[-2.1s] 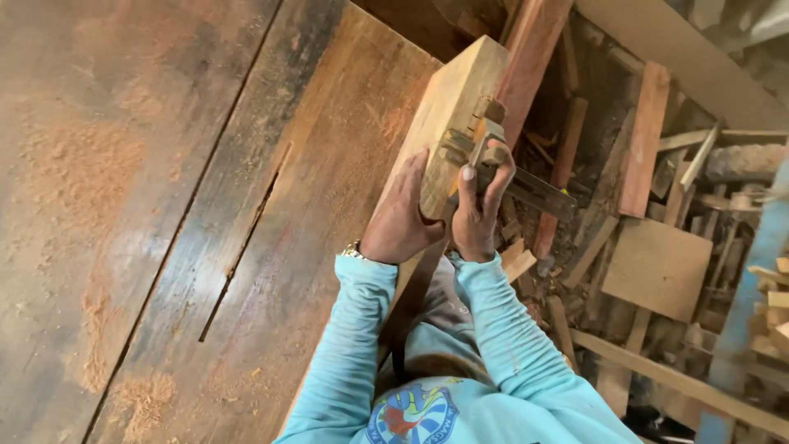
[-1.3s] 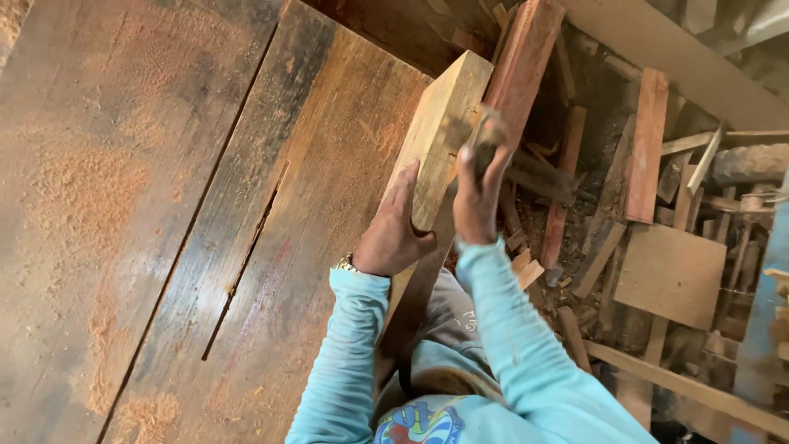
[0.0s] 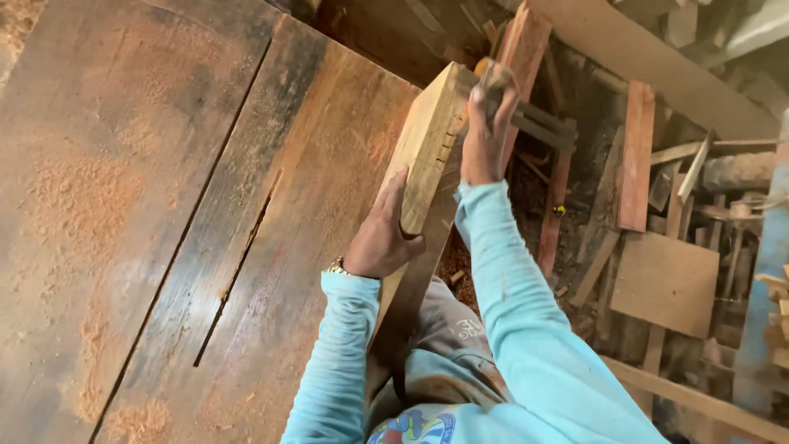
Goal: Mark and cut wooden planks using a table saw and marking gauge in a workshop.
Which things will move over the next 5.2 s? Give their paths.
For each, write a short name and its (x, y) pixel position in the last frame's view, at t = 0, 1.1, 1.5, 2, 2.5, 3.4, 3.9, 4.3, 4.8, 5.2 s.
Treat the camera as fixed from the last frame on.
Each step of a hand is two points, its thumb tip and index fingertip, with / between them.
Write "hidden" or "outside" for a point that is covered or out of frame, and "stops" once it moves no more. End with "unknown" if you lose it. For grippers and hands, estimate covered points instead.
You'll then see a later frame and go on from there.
wooden marking gauge: (496, 96) (490, 110) (488, 119) (485, 117) (471, 170) (506, 60) (472, 158) (482, 121) (475, 148) (527, 70)
right hand: (473, 95)/(496, 73) (458, 126)/(496, 97) (458, 128)/(492, 98) (461, 133)/(493, 102) (438, 182)/(465, 155) (478, 86)/(528, 72) (447, 172)/(470, 148) (452, 144)/(484, 115) (453, 153)/(483, 125) (507, 74)/(536, 53)

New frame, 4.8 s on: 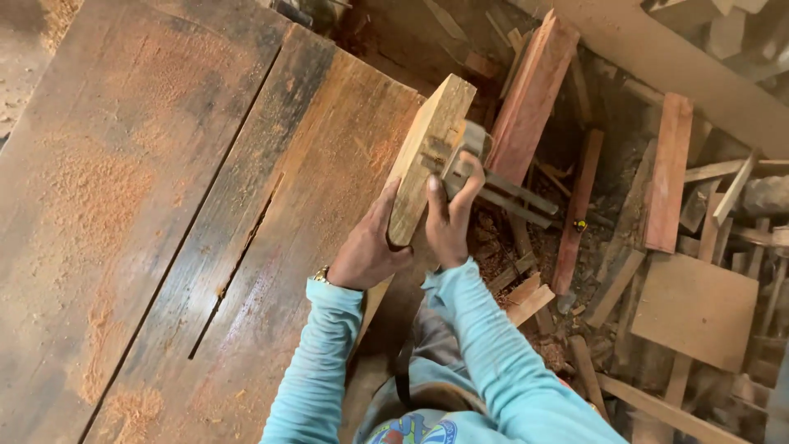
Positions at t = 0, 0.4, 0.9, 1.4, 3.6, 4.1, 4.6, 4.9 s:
long curved wooden plank with saw cuts: (407, 220) (407, 214) (355, 299) (336, 317) (381, 297) (377, 284) (352, 296) (355, 304)
wooden marking gauge: (466, 163) (527, 85) (557, 277) (560, 101) hidden hidden hidden (309, 340)
left hand: (406, 249)/(393, 175) (410, 251)/(394, 174) (427, 255)/(390, 196) (421, 203)/(373, 193) (451, 204)/(432, 188) (446, 209)/(430, 194) (444, 237)/(433, 225) (406, 387)/(403, 392)
right hand: (441, 167)/(476, 139) (506, 89)/(539, 68) (546, 267)/(548, 267) (561, 87)/(554, 91) unknown

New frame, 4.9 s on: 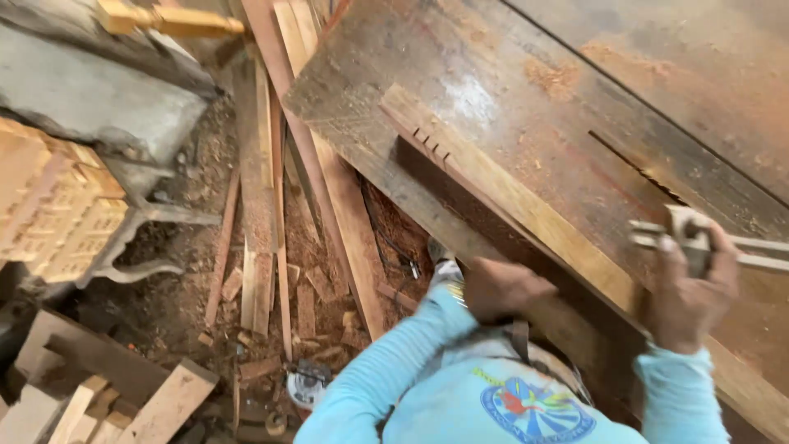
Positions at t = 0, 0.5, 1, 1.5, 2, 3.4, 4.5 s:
wooden marking gauge: (690, 241) (617, 187) (613, 180) (611, 180) (612, 180) stops
left hand: (546, 302)/(533, 294) (335, 139)/(326, 145) (355, 131)/(344, 151) (355, 136)/(347, 159) (353, 130)/(342, 152) (353, 132)/(343, 149) (353, 132)/(346, 155)
right hand: (676, 245)/(704, 229) (594, 189)/(628, 174) (593, 184)/(621, 170) (595, 183)/(623, 170) stops

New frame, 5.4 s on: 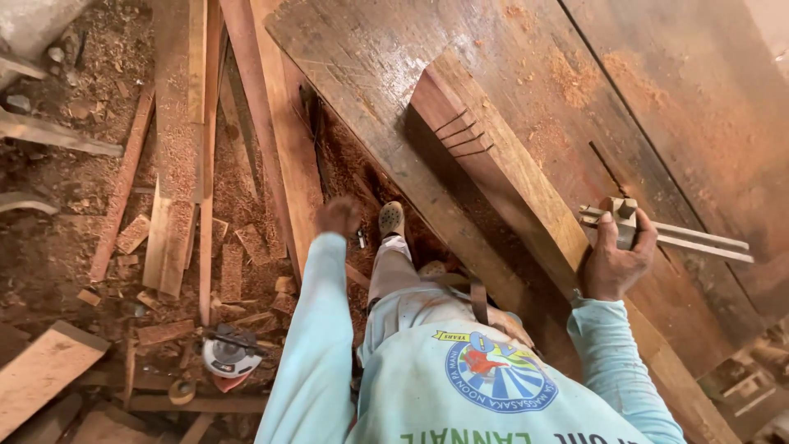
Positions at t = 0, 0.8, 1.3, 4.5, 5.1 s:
long curved wooden plank with saw cuts: (561, 247) (561, 247) (561, 247) (598, 239) (573, 231)
wooden marking gauge: (629, 223) (671, 285) (662, 306) hidden hidden
left hand: (349, 205)/(348, 209) (367, 264)/(368, 265) (370, 320)/(371, 317) outside/(510, 4) (489, 6)/(491, 18)
right hand: (608, 213)/(632, 206) (657, 283)/(687, 272) (646, 305)/(678, 292) unknown

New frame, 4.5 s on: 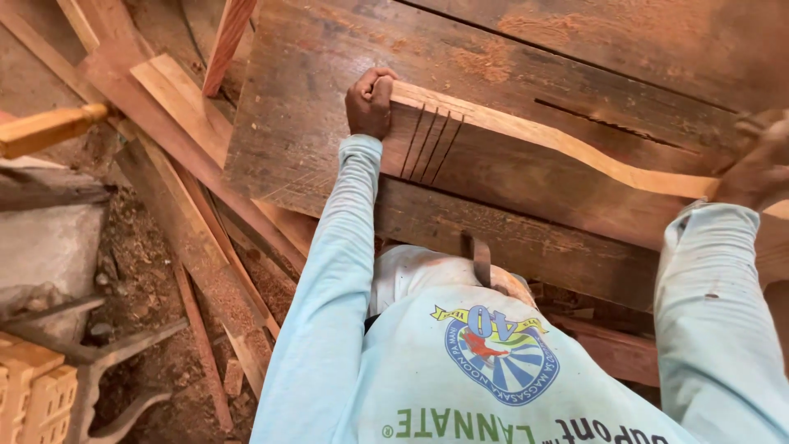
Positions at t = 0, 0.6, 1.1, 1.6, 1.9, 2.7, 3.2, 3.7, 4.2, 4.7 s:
long curved wooden plank with saw cuts: (604, 185) (578, 192) (525, 190) (587, 214) (564, 214) (555, 219) (560, 233) (556, 239) (536, 234) (537, 235)
wooden marking gauge: hidden hidden hidden (704, 313) (718, 441) (527, 372) (485, 364) (501, 262) (488, 249) (470, 243)
left hand: (387, 78)/(395, 79) (379, 98)/(387, 102) (369, 132)/(376, 130) (380, 149)/(385, 140) (368, 176)/(381, 137) (352, 181)/(397, 131) (388, 209)/(433, 172) (415, 223)/(487, 196) stops

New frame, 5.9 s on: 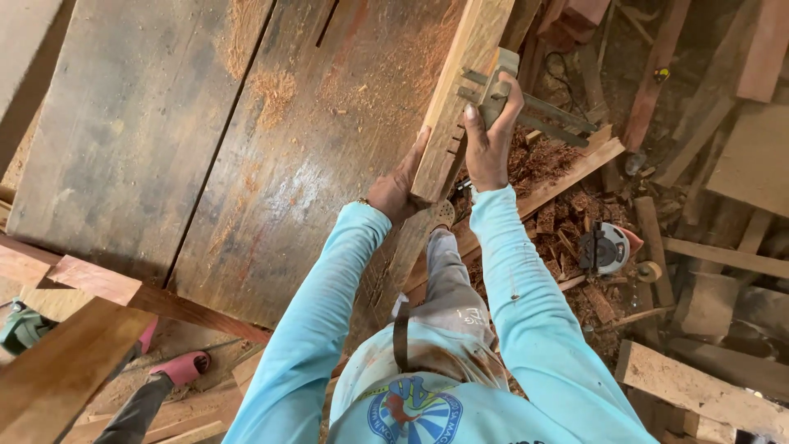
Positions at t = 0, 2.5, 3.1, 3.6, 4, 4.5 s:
long curved wooden plank with saw cuts: (475, 49) outside outside outside outside outside
wooden marking gauge: (498, 94) (565, 174) (590, 185) (601, 184) (598, 178) (608, 170)
right hand: (472, 106)/(506, 75) (556, 163)/(552, 159) (584, 178)/(578, 172) (593, 174)/(584, 169) (589, 169)/(585, 165) (602, 161)/(591, 160)

